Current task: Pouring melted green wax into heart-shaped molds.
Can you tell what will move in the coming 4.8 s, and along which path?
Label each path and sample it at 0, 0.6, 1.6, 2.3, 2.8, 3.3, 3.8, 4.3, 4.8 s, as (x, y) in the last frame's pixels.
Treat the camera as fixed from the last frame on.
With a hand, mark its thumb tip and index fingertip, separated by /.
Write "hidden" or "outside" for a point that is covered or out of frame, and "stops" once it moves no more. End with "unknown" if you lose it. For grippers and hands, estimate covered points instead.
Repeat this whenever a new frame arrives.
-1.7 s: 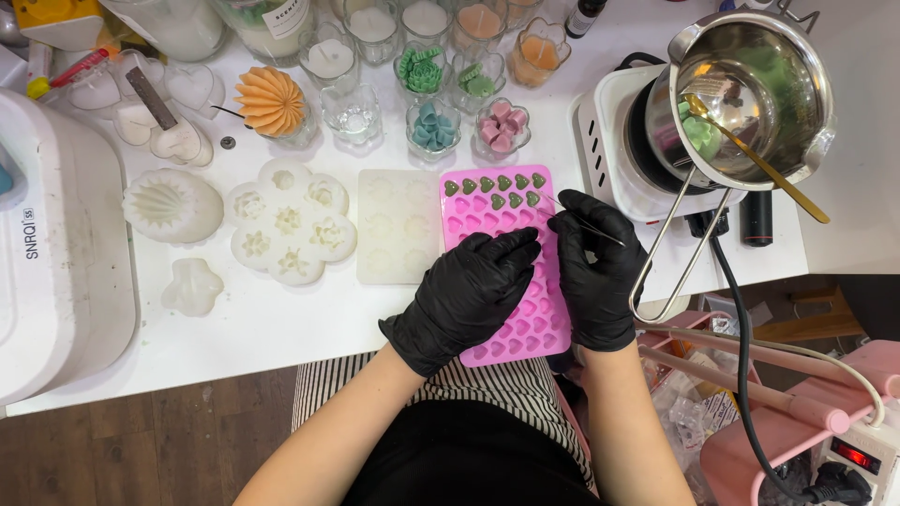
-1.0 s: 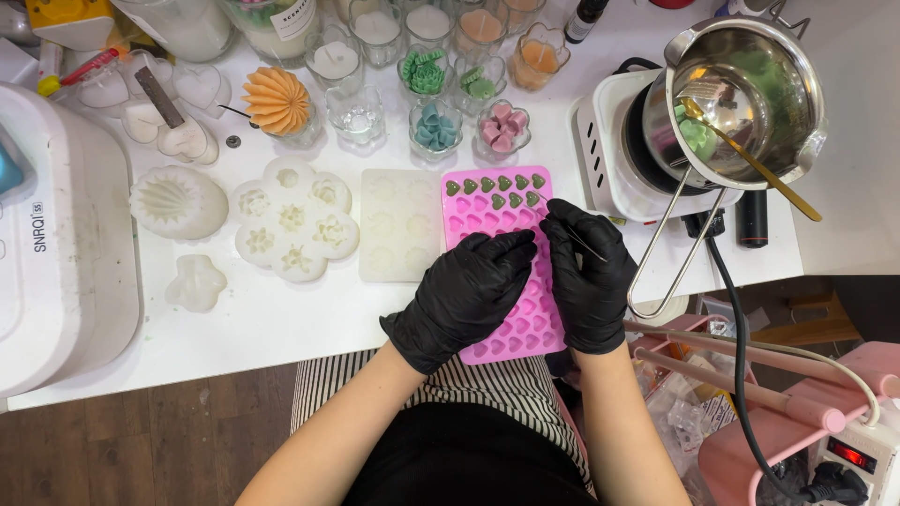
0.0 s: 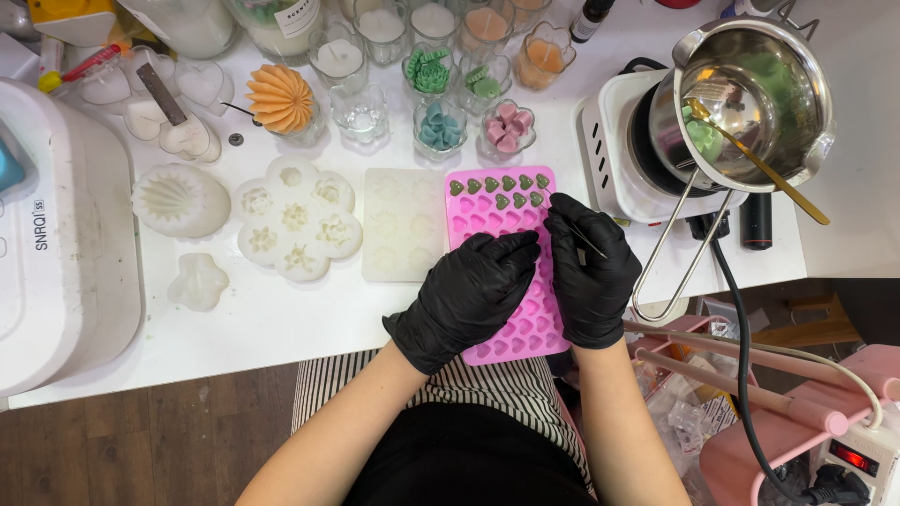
metal tweezers: (575, 231) (592, 226) (590, 225) (588, 229) (578, 238) (636, 302) (654, 339) (661, 318) (626, 262)
left hand: (519, 274)/(533, 244) (521, 275)/(535, 241) (522, 276)/(536, 242) (522, 276)/(535, 242) (521, 273)/(535, 239) (526, 276)/(538, 251) (581, 324)/(587, 300) (575, 321)/(584, 304) (478, 325)/(504, 288)
right hand: (556, 224)/(568, 204) (568, 227)/(582, 204) (568, 223)/(577, 197) (564, 225)/(572, 200) (562, 234)/(572, 210) (618, 285)/(628, 265) (634, 320)/(646, 313) (650, 317)/(653, 299) (641, 284)/(636, 252)

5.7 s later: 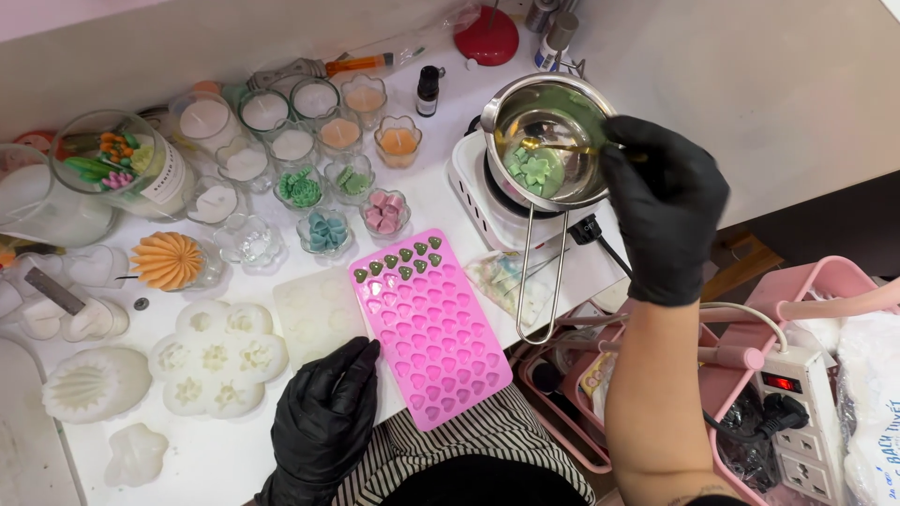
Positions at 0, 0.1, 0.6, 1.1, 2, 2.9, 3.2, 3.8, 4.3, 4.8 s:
metal tweezers: (540, 266) (540, 266) (540, 266) (540, 266) (540, 266) (540, 266) (540, 266) (540, 266) (528, 266) (511, 300)
long gold spoon: (579, 149) (567, 142) (587, 165) (609, 159) (608, 144) (604, 138) (622, 134) (576, 140) stops
left hand: (365, 378)/(373, 344) (359, 371)/(362, 341) (333, 364)/(332, 339) (334, 365)/(333, 338) (339, 374)/(341, 344) (343, 371)/(344, 343) (344, 372)/(345, 345) (342, 365)/(344, 341) (349, 353)/(350, 332) (357, 347)/(348, 317)
right hand: (606, 156)/(621, 132) (585, 149)/(587, 122) (614, 148)/(617, 147) (633, 143)/(642, 151) (629, 125)/(626, 136) (627, 122)/(617, 130) (661, 115)/(648, 109) (728, 178)/(758, 145) (556, 267)/(553, 246) (524, 291)/(521, 272)

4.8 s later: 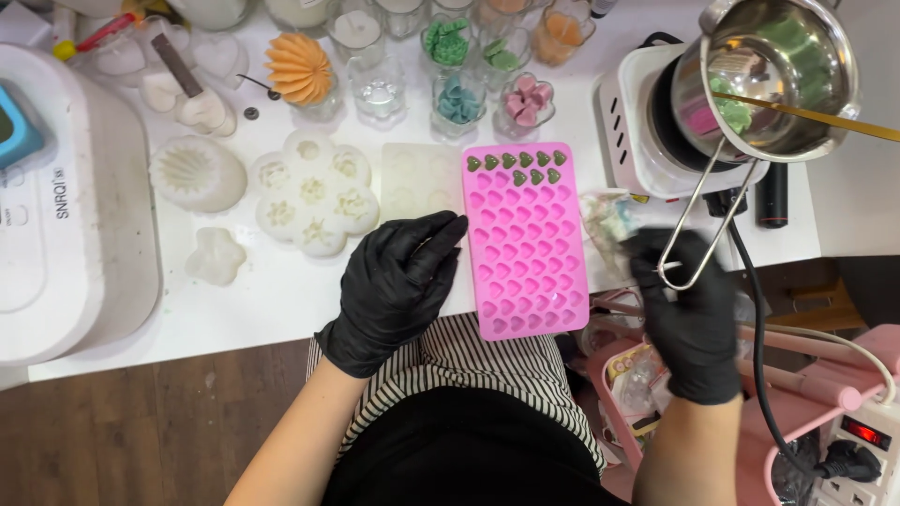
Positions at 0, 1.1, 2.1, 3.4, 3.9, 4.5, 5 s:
metal tweezers: (661, 267) (520, 205) (485, 216) (488, 206) (483, 208) (552, 254) (571, 228)
right hand: (635, 266)/(643, 244) (524, 204)/(530, 178) (505, 210)/(496, 180) (513, 206)/(510, 177) (520, 208)/(513, 176) (577, 243)/(584, 226) (573, 232)/(586, 214)

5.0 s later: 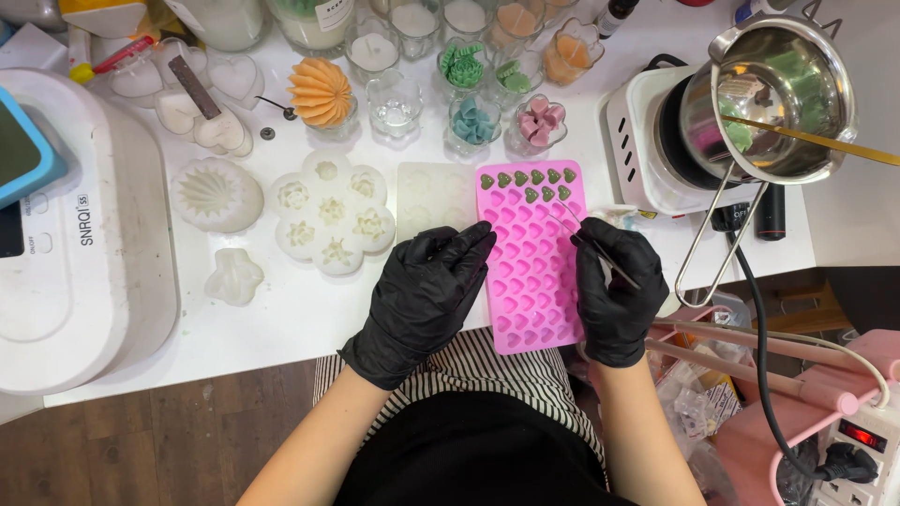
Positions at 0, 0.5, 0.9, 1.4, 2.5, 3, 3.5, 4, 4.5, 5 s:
metal tweezers: (599, 247) (715, 294) (786, 315) (787, 310) (796, 255) stops
long gold spoon: (813, 139) (813, 139) (813, 139) (813, 139) (813, 139) (799, 173) (886, 160) (860, 197) (861, 204) (887, 186)
steel melting pot with wire handle: (773, 101) (773, 101) (773, 101) (773, 101) (773, 101) (773, 101) (773, 101) (757, 156) (766, 159) (762, 161)
left hand: (476, 270)/(490, 235) (478, 274)/(496, 241) (479, 276)/(499, 244) (478, 277)/(499, 244) (470, 291)/(495, 255) (481, 295)/(505, 265) (711, 266)/(708, 271) (711, 288)/(719, 307) (704, 289)/(708, 315) (702, 286)/(702, 316)
right hand: (583, 245)/(597, 228) (669, 289)/(669, 279) (696, 297)/(695, 280) (709, 302)/(726, 282) outside (868, 184)/(885, 170) outside (881, 193)/(873, 180) (875, 205)/(872, 187) (894, 195)/(888, 172)

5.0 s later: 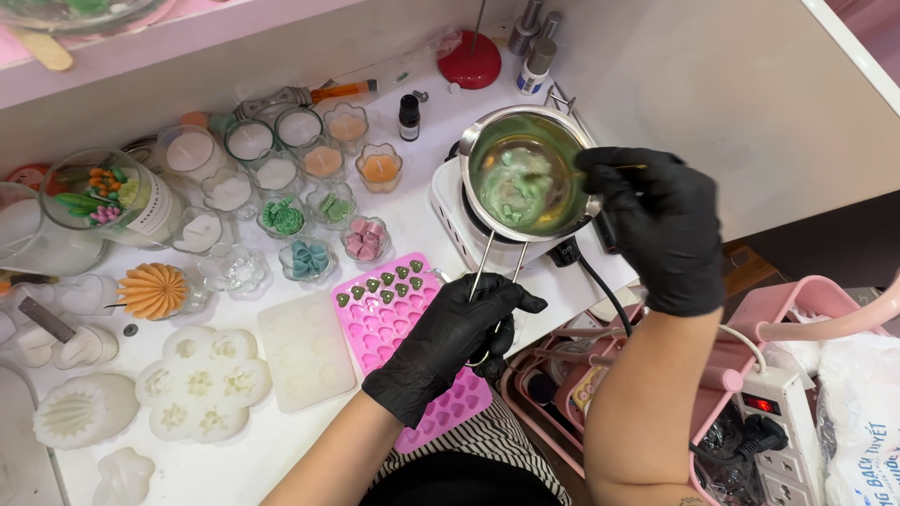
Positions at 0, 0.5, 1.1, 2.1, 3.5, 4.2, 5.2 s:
long gold spoon: (588, 170) (556, 188) (565, 191) (633, 184) (615, 201) (599, 191) (586, 206)
steel melting pot with wire handle: (529, 174) (528, 175) (526, 173) (543, 176) (547, 178) (525, 169) (525, 169)
left hand: (515, 291)/(537, 312) (515, 291)/(536, 310) (515, 293)/(537, 309) (535, 301)/(550, 316) (535, 301)/(547, 309) (414, 252)/(455, 258) (300, 338)/(297, 316)
right hand: (602, 172)/(591, 158) (569, 184)/(562, 170) (574, 188)/(567, 176) (668, 162)/(649, 164) (661, 183)/(637, 186) (625, 188)/(625, 185) (615, 203)/(618, 195)

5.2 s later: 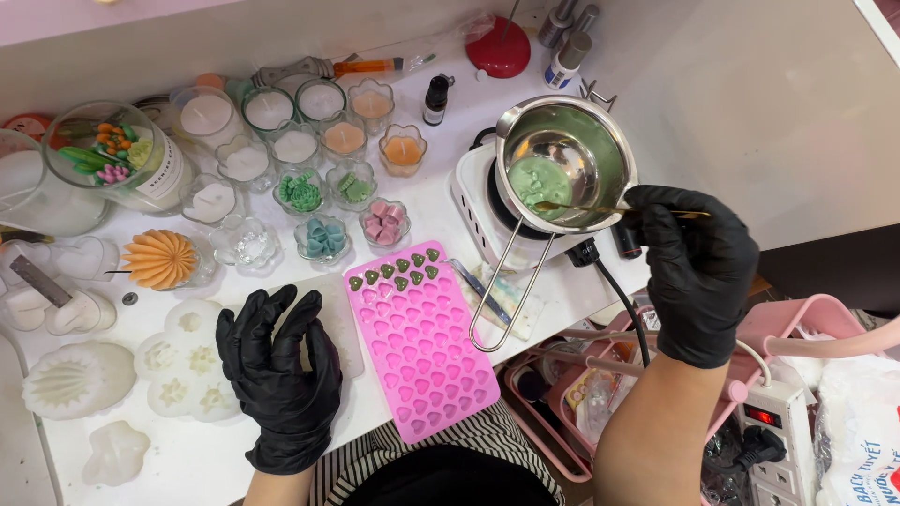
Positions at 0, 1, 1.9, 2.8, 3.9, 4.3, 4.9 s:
long gold spoon: (619, 211) (610, 211) (627, 181) (610, 193) (622, 182) (624, 175) (614, 196)
right hand: (651, 210)/(654, 203) (631, 216)/(637, 206) (657, 179)/(661, 173) (637, 196)/(645, 181) (650, 175)/(646, 162) (656, 171)/(651, 158) (657, 183)/(649, 177)

